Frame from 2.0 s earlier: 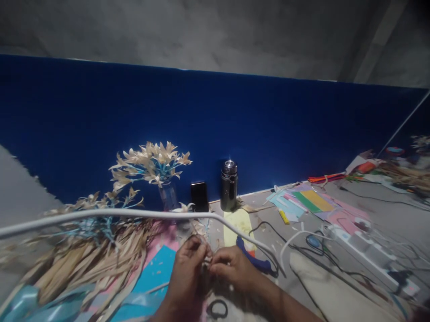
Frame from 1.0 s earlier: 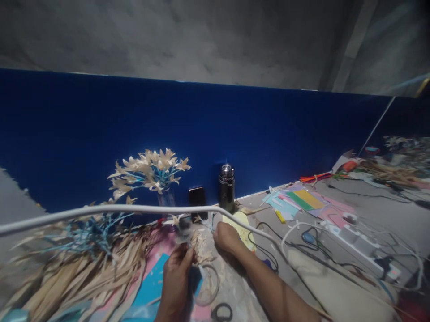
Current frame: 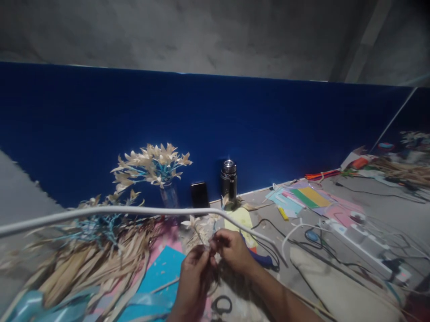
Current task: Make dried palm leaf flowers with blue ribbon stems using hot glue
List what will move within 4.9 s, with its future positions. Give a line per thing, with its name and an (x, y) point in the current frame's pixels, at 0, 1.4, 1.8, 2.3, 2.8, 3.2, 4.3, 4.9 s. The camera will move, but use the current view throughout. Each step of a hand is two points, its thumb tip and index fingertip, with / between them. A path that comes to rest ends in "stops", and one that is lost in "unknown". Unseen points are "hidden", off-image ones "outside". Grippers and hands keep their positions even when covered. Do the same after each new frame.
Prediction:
palm leaf flower sprig with blue stems: (205, 234) (217, 226) (217, 225) (217, 225) (210, 226) (211, 227) (203, 233) (204, 232)
left hand: (212, 249)/(209, 250) (216, 255)/(210, 262) (212, 249)/(212, 256) (212, 251)/(213, 259) (209, 250)/(208, 253) (208, 252)/(201, 247) (210, 249)/(204, 254) (210, 248)/(205, 254)
right hand: (210, 244)/(213, 252) (211, 245)/(215, 245) (212, 243)/(215, 245) (211, 245)/(213, 249) (208, 251)/(208, 247) (208, 253)/(211, 242) (208, 258)/(206, 272) (209, 250)/(210, 256)

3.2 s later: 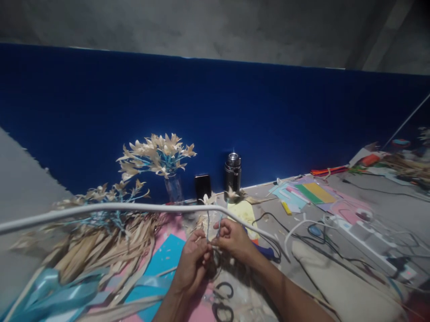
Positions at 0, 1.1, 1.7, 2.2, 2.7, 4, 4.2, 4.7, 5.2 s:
palm leaf flower sprig with blue stems: (214, 217) (206, 223) (207, 222) (210, 223) (208, 230) (205, 226) (204, 225) (208, 222) (210, 223)
left hand: (211, 241)/(204, 236) (213, 238)/(207, 242) (213, 237)/(208, 242) (217, 240)/(210, 247) (215, 242)/(212, 244) (212, 239)/(211, 240) (212, 239)/(210, 240) (213, 240)/(210, 236) (215, 241)/(214, 237)
right hand: (210, 241)/(214, 232) (211, 246)/(209, 259) (211, 239)/(213, 245) (217, 229)/(218, 235) (217, 231)/(219, 237) (208, 240)/(214, 244) (209, 247)/(212, 244) (212, 238)/(213, 239) (214, 234)/(217, 242)

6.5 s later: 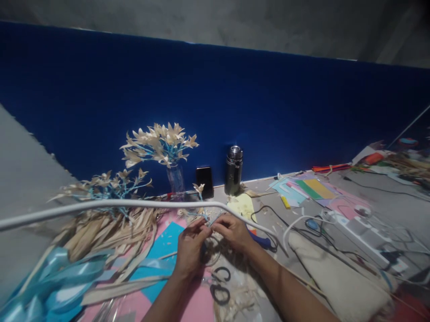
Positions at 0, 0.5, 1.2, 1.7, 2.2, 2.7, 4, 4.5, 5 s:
palm leaf flower sprig with blue stems: (204, 214) (204, 215) (205, 213) (205, 215) (200, 219) (197, 221) (206, 215) (200, 214) (208, 227)
left hand: (212, 227)/(208, 225) (210, 227)/(208, 224) (211, 228)/(209, 225) (212, 227)/(213, 227) (208, 224)/(206, 223) (210, 224)/(206, 227) (212, 230)/(214, 235) (204, 224)/(206, 225) unknown

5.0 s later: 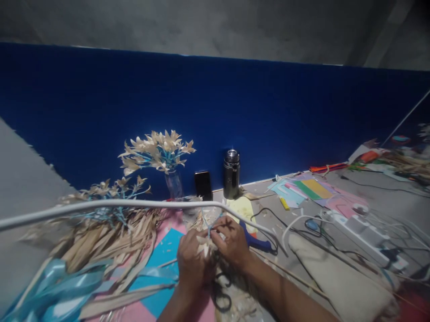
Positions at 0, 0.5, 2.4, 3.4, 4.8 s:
palm leaf flower sprig with blue stems: (208, 232) (212, 225) (223, 203) (223, 208) (226, 204)
right hand: (211, 230)/(211, 235) (211, 228)/(213, 236) (219, 216)/(220, 223) (220, 215)/(219, 223) (225, 212)/(224, 217)

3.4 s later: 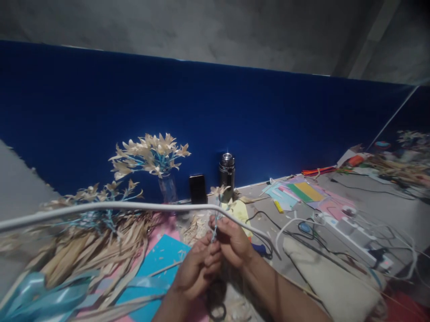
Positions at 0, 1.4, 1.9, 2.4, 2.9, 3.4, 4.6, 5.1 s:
palm leaf flower sprig with blue stems: (218, 213) (221, 209) (226, 201) (221, 208) (220, 218) (215, 220) (207, 213) (208, 217)
left hand: (219, 246)/(216, 242) (221, 244)/(219, 247) (219, 241)/(215, 238) (212, 238)/(211, 237) (215, 253)/(218, 266) (217, 237)/(218, 253) (211, 228)/(211, 229) (215, 224)/(210, 224)
right hand: (214, 221)/(214, 229) (219, 217)/(219, 222) (221, 214)/(221, 222) (219, 217)/(222, 221) (218, 221)/(218, 226) (212, 227)/(213, 235) (209, 220)/(210, 222) (210, 223)/(213, 230)

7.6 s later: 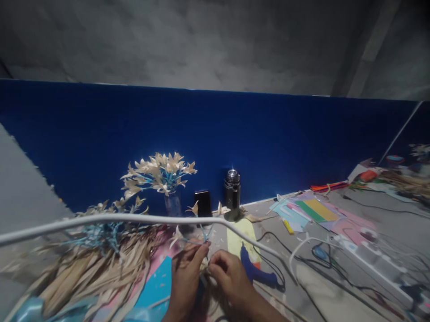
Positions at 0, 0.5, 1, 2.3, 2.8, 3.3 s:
palm leaf flower sprig with blue stems: (202, 229) (202, 241) (203, 232) (198, 246) (208, 249) (217, 242)
left hand: (208, 244)/(208, 245) (214, 255)/(212, 257) (209, 251)/(205, 259) (209, 257)/(204, 258) (208, 268)/(207, 265) (219, 264)/(217, 269)
right hand: (211, 268)/(210, 272) (212, 264)/(211, 269) (209, 278)/(206, 277) (209, 275)/(209, 277) (208, 264)/(210, 258) (213, 252)/(215, 258)

